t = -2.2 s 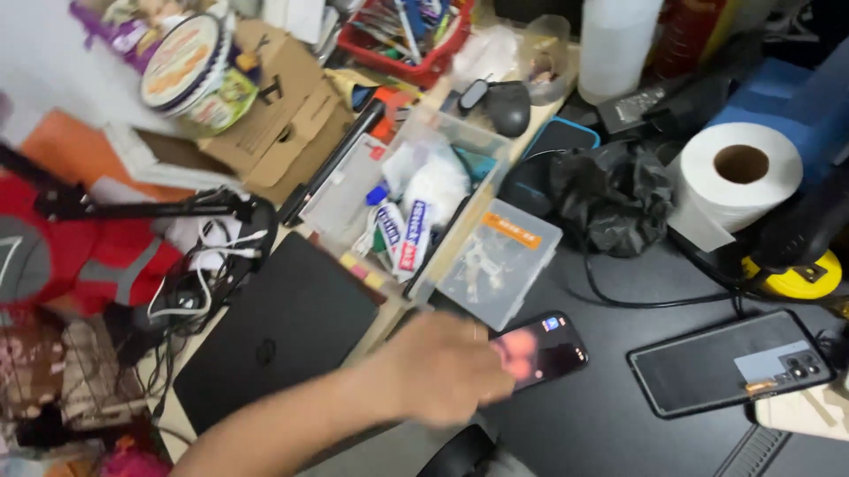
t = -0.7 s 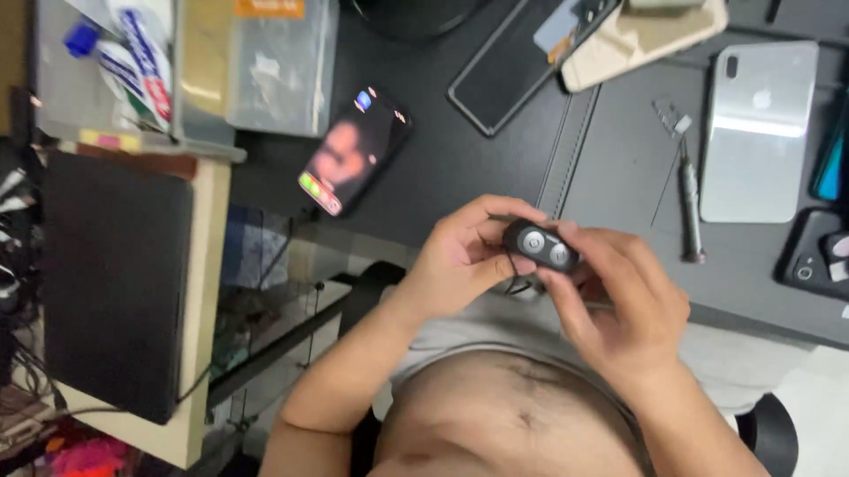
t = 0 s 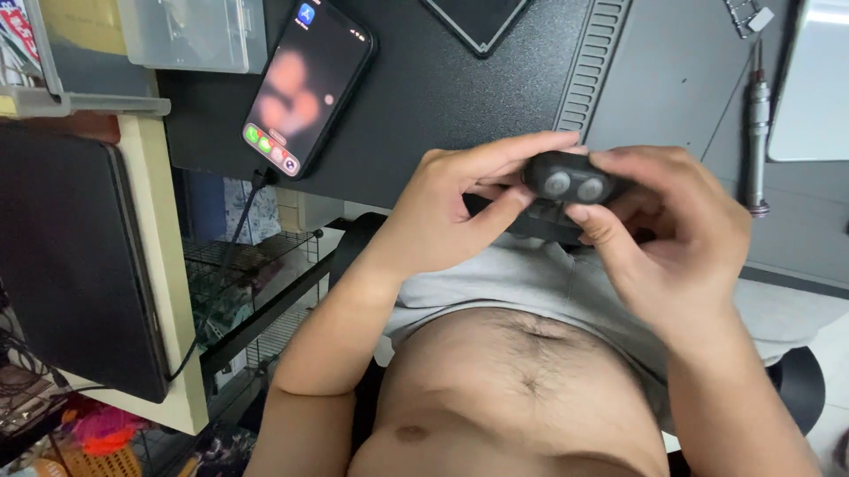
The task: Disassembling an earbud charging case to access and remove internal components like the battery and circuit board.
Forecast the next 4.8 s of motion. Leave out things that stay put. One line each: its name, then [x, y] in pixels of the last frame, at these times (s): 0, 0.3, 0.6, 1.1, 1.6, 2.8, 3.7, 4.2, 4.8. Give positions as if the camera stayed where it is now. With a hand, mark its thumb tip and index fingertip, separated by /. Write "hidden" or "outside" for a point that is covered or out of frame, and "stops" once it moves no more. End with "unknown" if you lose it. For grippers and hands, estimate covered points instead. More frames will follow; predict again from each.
black earbud charging case: [573, 180] [570, 180] [559, 195] [575, 185] [582, 201] [584, 180] [592, 194] [602, 185] [616, 193]
black earbud with silver cap: [557, 183] [556, 181] [556, 179] [554, 176] hidden hidden [569, 186] [583, 178] [596, 189]
round silver earbud cap: [590, 189] [590, 188] [590, 187] [590, 185] hidden hidden [603, 193] [623, 186] [639, 196]
left hand: [522, 193]/[567, 141] [552, 201]/[565, 152] [545, 211]/[553, 169] [556, 202]/[566, 158] [573, 212]/[590, 175] [575, 213]/[587, 134] [584, 208]/[609, 168] [558, 189]/[569, 139] [598, 220]/[606, 152]
right hand: [576, 204]/[599, 166] [577, 201]/[614, 172] [576, 214]/[590, 179] [596, 216]/[615, 163] [577, 221]/[607, 182] [600, 221]/[595, 179] [591, 220]/[612, 172] [611, 209]/[632, 169] [628, 217]/[650, 169]

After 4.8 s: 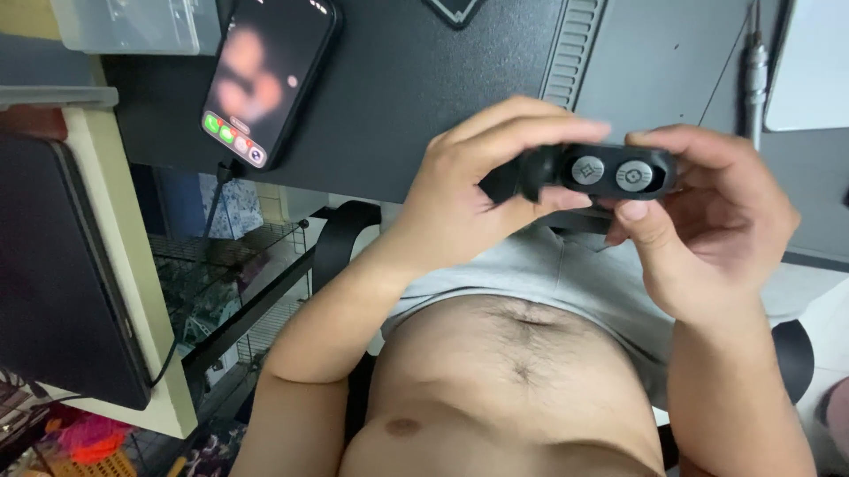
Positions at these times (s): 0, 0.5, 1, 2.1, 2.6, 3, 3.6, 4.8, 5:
black earbud charging case: [610, 174] [574, 183] [567, 205] [554, 217] [554, 224] [556, 229] [564, 228] [556, 209] [557, 207]
black earbud with silver cap: [588, 170] [567, 181] hidden [554, 205] [556, 215] [558, 225] hidden [660, 226] [668, 225]
round silver earbud cap: [634, 175] [597, 192] hidden [575, 236] [566, 247] [571, 253] hidden [590, 226] [591, 225]
left hand: [591, 204]/[598, 127] [554, 195]/[570, 159] [533, 197]/[568, 168] [537, 211]/[579, 159] [544, 221]/[571, 177] [547, 231]/[569, 187] [545, 240]/[565, 191] [551, 239]/[562, 179] [555, 233]/[568, 179]
right hand: [622, 199]/[645, 145] [597, 196]/[607, 172] [587, 199]/[600, 203] [578, 271]/[582, 222] [559, 279]/[589, 236] [570, 281]/[596, 242] [546, 282]/[572, 220] [664, 245]/[667, 205] [673, 245]/[672, 203]

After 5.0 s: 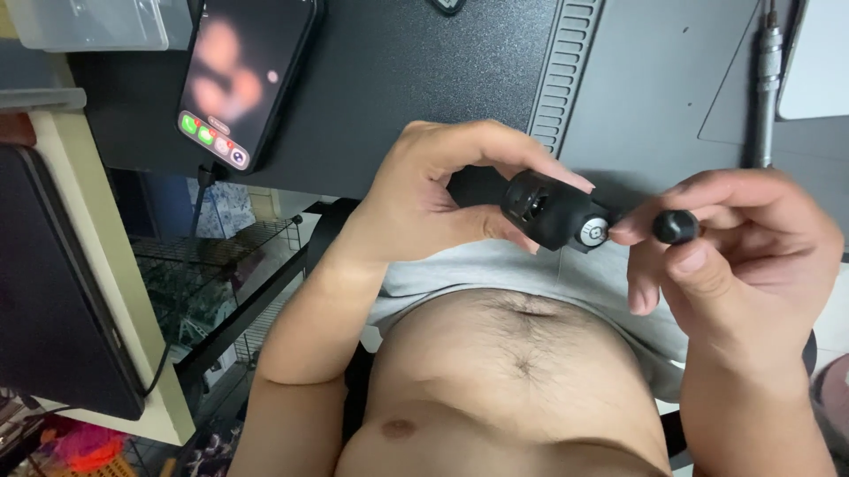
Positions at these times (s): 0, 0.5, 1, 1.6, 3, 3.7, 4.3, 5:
black earbud charging case: [557, 213] [564, 217] [559, 220] [559, 222] [560, 218] [554, 199] [570, 217] [545, 199]
black earbud with silver cap: [675, 227] [656, 226] [647, 228] [656, 232] [555, 218] [562, 218] [567, 218] [550, 195]
round silver earbud cap: [594, 232] [600, 225] [599, 225] [598, 228] hidden hidden [578, 245] [558, 236]
left hand: [555, 241]/[568, 182] [550, 223]/[566, 178] [556, 234]/[558, 181] [547, 235]/[557, 185] [547, 259]/[555, 181] [547, 224]/[552, 154] [567, 225]/[577, 167] [532, 191]/[557, 127]
right hand: [681, 249]/[679, 201] [660, 246]/[668, 199] [648, 243]/[661, 203] [655, 245]/[671, 212] [597, 230]/[605, 211] [591, 242]/[568, 213] [554, 269]/[596, 226] [548, 260]/[569, 213]

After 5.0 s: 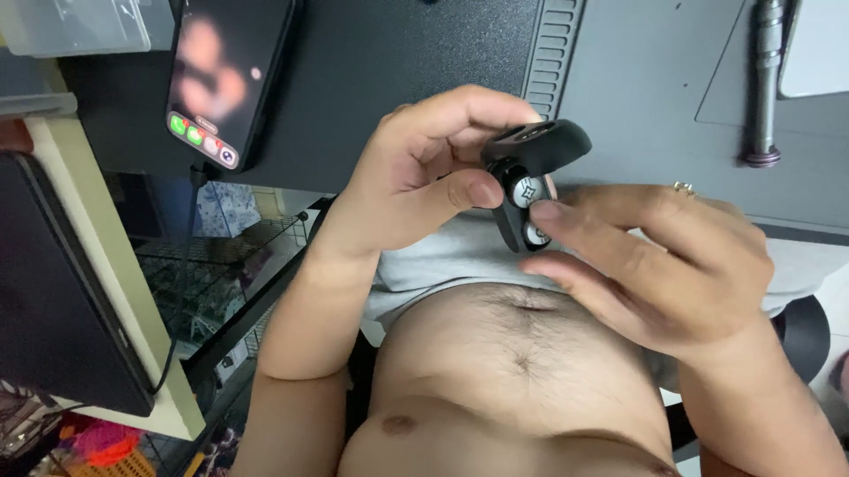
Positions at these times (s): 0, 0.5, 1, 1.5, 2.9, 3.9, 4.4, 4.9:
black earbud charging case: [521, 196] [526, 189] [528, 171] [547, 145] [562, 146] [567, 142] [573, 140] [567, 154]
black earbud with silver cap: [527, 192] [535, 181] [526, 162] hidden hidden [562, 139] [569, 140] [560, 153]
round silver earbud cap: [536, 233] [544, 217] [553, 200] hidden [633, 177] hidden hidden hidden
left hand: [505, 189]/[531, 122] [513, 181]/[543, 130] [501, 173]/[518, 113] [553, 123]/[556, 85] [548, 148]/[557, 99] [552, 162]/[541, 102] [555, 167]/[543, 107] [542, 161]/[544, 118]
right hand: [528, 258]/[547, 209] [516, 240]/[570, 194] [523, 225]/[561, 163] [527, 184]/[593, 147] [597, 192]/[641, 147] [608, 170]/[609, 144] [614, 164]/[635, 150] [623, 157]/[629, 141]

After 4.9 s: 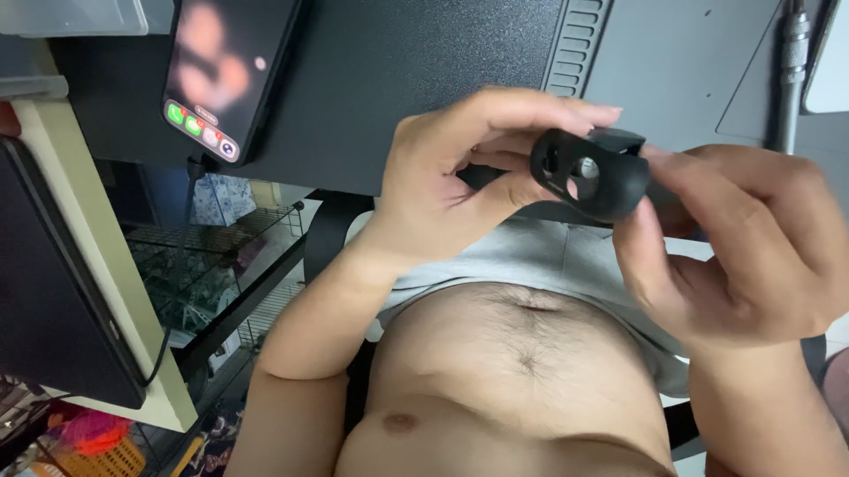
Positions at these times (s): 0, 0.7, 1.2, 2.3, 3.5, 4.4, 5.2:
black earbud charging case: [593, 170] [577, 149] [586, 132] [598, 216] [602, 235] [625, 273] [621, 280]
black earbud with silver cap: [586, 168] [562, 165] [570, 154] [578, 244] [587, 265] [594, 299] [594, 310]
earbud circuit board with yellow battery: hidden [600, 152] [607, 140] [619, 233] [627, 246] [640, 308] [661, 325]
left hand: [570, 178]/[575, 133] [519, 160]/[534, 175] [550, 139]/[531, 171] [545, 221]/[543, 246] [547, 263]/[551, 290] [528, 303]/[585, 292] [538, 291]/[583, 293]
right hand: [649, 173]/[657, 157] [636, 171]/[648, 163] [627, 162]/[657, 135] [615, 261]/[654, 240] [618, 269]/[637, 251] [627, 314]/[635, 239] [663, 346]/[671, 314]

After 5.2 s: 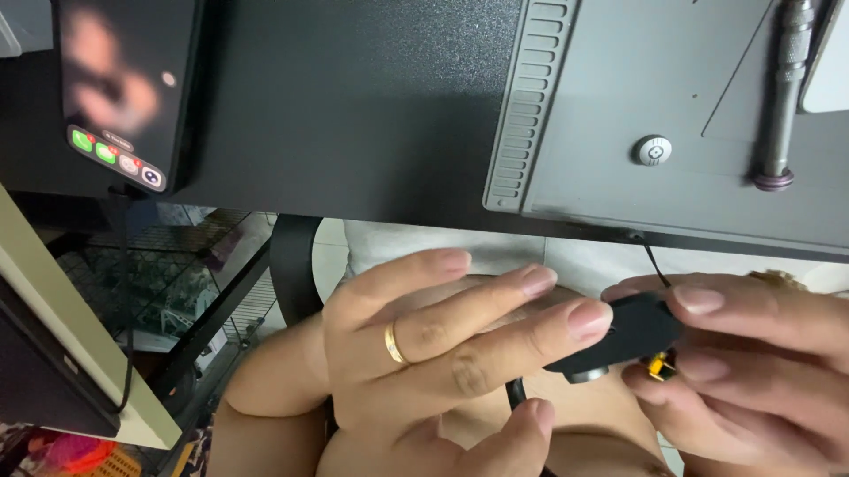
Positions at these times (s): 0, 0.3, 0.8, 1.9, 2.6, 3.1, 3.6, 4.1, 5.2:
black earbud charging case: [617, 337] [608, 332] [604, 335] [593, 321] [586, 299] [585, 304] [580, 303] [565, 311] [627, 305]
black earbud with silver cap: [586, 374] [581, 369] [575, 373] [568, 354] [566, 335] [564, 340] [559, 341] [538, 338] [601, 342]
earbud circuit board with yellow battery: [659, 366] [676, 366] [687, 362] [669, 352] [616, 318] [619, 321] [617, 325] [607, 336] [660, 332]
left hand: [518, 399]/[574, 395] [500, 387]/[526, 426] [480, 382]/[511, 423] [442, 379]/[510, 393] [488, 363]/[514, 378] [486, 400]/[510, 388] [477, 361]/[493, 379] [528, 342]/[465, 353] [551, 355]/[544, 377]
right hand: [662, 390]/[671, 354] [672, 364]/[717, 353] [689, 359]/[725, 337] [673, 362]/[697, 334] [632, 330]/[649, 308] [643, 330]/[650, 322] [616, 335]/[659, 306] [607, 360]/[682, 330] [649, 344]/[706, 309]

